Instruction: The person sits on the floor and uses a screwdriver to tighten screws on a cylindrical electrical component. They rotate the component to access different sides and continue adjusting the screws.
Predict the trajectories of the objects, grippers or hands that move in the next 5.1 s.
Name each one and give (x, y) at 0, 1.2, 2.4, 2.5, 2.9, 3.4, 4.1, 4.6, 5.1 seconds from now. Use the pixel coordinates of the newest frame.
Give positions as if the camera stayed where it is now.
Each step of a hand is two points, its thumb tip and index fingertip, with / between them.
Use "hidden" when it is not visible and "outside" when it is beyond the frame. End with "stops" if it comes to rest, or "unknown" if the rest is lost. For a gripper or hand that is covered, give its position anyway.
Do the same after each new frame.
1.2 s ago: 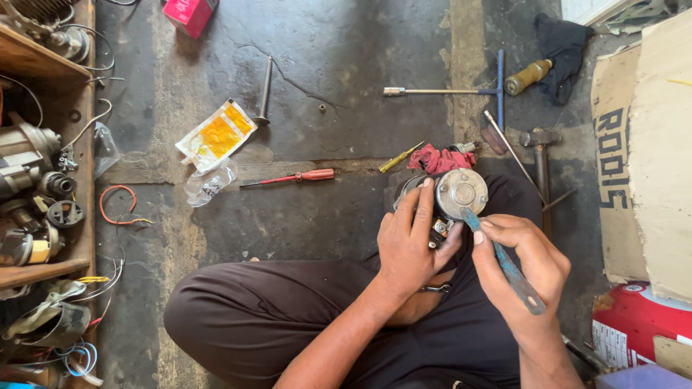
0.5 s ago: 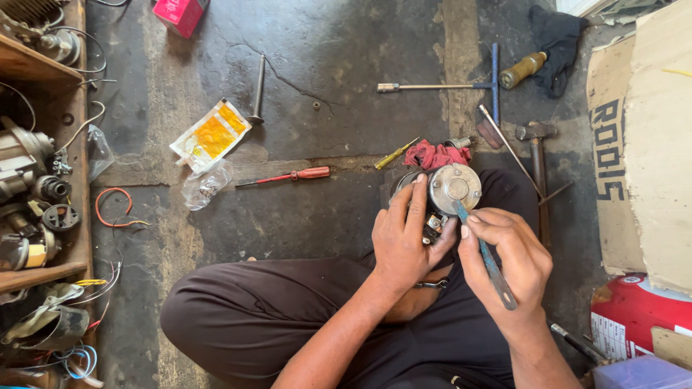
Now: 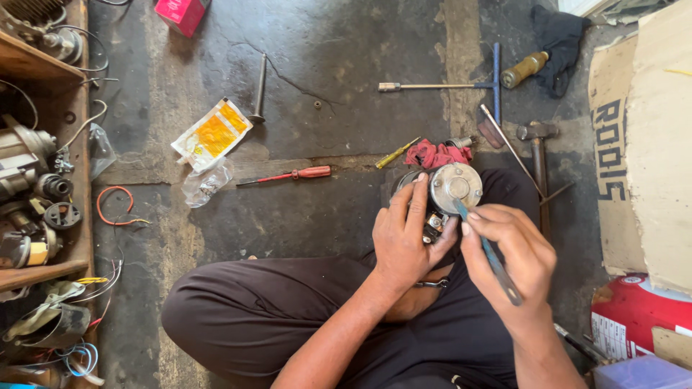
flat blue metal blade: (488, 252) (497, 256) (490, 231) (491, 229) (485, 236) (478, 230) (473, 236) (477, 241) (480, 236)
right hand: (470, 225)/(480, 222) (471, 231)/(477, 226) (467, 213)/(476, 204) (465, 208)/(472, 198) (454, 218)/(460, 210) (450, 215)/(457, 212) (445, 219)/(454, 218) (444, 214)/(453, 217) (447, 213)/(454, 214)

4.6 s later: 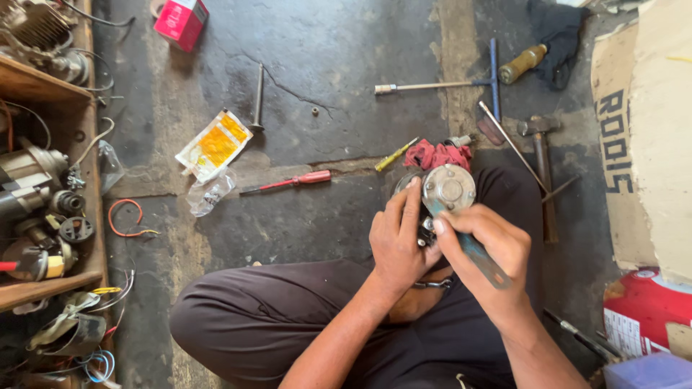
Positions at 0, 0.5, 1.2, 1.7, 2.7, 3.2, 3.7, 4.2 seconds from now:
flat blue metal blade: (468, 243) (471, 239) (488, 256) (525, 226) (531, 223) (538, 197) (535, 186) (532, 188)
left hand: (446, 226)/(412, 181) (448, 227)/(413, 180) (438, 233)/(421, 177) (430, 229)/(430, 174) (459, 226)/(443, 161) (458, 228)/(444, 164) stops
right hand: (435, 218)/(444, 220) (438, 217)/(444, 218) (457, 236)/(460, 235) (502, 232)/(525, 198) (489, 201)/(487, 197) (494, 190)/(514, 166) (492, 189)/(506, 160) (488, 192)/(500, 169)

